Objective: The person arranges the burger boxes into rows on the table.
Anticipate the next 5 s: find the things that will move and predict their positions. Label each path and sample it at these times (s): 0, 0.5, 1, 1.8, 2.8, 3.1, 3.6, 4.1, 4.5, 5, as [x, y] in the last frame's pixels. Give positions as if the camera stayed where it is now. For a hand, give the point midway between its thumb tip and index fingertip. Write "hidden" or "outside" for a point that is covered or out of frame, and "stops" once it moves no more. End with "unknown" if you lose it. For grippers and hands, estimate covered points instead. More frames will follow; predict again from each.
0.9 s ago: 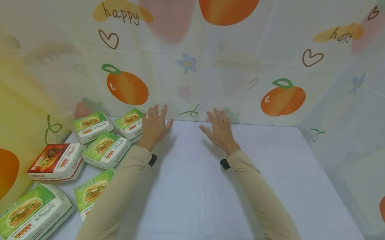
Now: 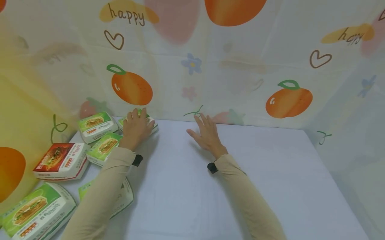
green and white burger box: [137, 126] [138, 126] [142, 127] [153, 130] [171, 130] [179, 131] [191, 131] [200, 133] [205, 135] [214, 136]
left hand: [146, 115] [140, 121] [143, 125] [153, 130] [171, 130] [179, 132] [189, 132] [195, 135] [199, 137] [206, 138]
right hand: [188, 122] [179, 125] [171, 128] [164, 130] [179, 130] [187, 132] [198, 133] [207, 136] [213, 138] [223, 139]

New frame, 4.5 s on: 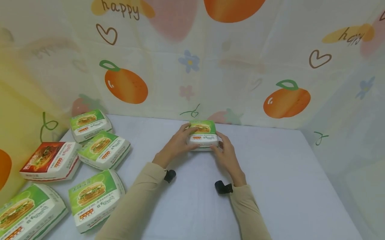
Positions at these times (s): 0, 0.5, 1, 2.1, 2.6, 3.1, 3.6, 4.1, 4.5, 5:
green and white burger box: [202, 135] [211, 136] [224, 137] [239, 140] [242, 142] stops
left hand: [195, 137] [202, 138] [213, 140] [226, 144] [228, 146] [229, 148] [228, 150] [220, 149] [211, 151] [198, 156]
right hand: [210, 138] [220, 139] [232, 141] [248, 144] [250, 146] [252, 149] [253, 149] [251, 141] [237, 140] [222, 141]

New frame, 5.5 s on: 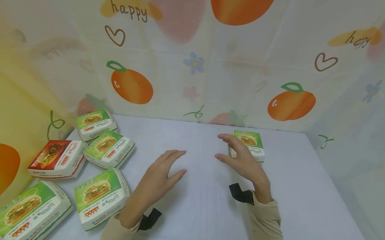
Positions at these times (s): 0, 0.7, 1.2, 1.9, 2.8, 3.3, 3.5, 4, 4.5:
green and white burger box: [102, 197] [102, 197] [102, 197] [102, 197] [102, 197] [103, 197] [104, 196] [108, 197] [122, 193]
right hand: [213, 146] [201, 150] [182, 160] [156, 179] [123, 192] [116, 192] [117, 192] [121, 193] [133, 189]

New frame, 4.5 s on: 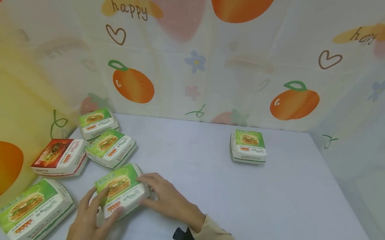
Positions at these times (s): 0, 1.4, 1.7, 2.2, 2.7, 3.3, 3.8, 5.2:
green and white burger box: [123, 191] [165, 183] [174, 183] [186, 184] [199, 182] [214, 182] [223, 183] [252, 184]
left hand: [113, 196] [155, 190] [165, 190] [175, 190] [186, 188] [202, 187] [210, 188] [237, 188]
right hand: [134, 188] [174, 185] [183, 186] [195, 186] [206, 183] [222, 182] [234, 182] [264, 181]

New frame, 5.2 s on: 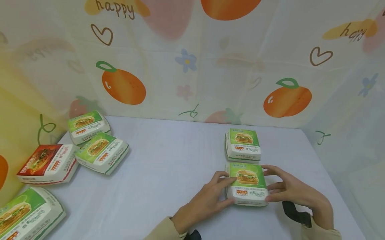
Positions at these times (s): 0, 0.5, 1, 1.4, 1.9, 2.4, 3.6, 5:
left hand: [232, 189] [235, 189] [235, 189] [235, 189] [232, 185] [219, 176] [175, 162] [119, 157]
right hand: [259, 180] [262, 180] [263, 180] [263, 180] [265, 171] [253, 165] [206, 162] [160, 157]

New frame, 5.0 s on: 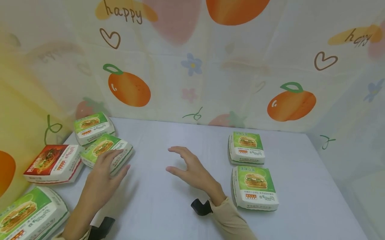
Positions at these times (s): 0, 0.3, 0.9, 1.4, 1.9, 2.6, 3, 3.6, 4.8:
green and white burger box: [107, 153] [107, 153] [107, 153] [107, 154] [112, 153] [122, 153] [132, 152] [145, 151] [172, 145]
left hand: [124, 158] [115, 159] [107, 161] [104, 162] [108, 162] [115, 162] [124, 161] [135, 158] [159, 152]
right hand: [164, 158] [156, 157] [144, 160] [138, 161] [130, 156] [135, 154] [143, 152] [155, 152] [181, 150]

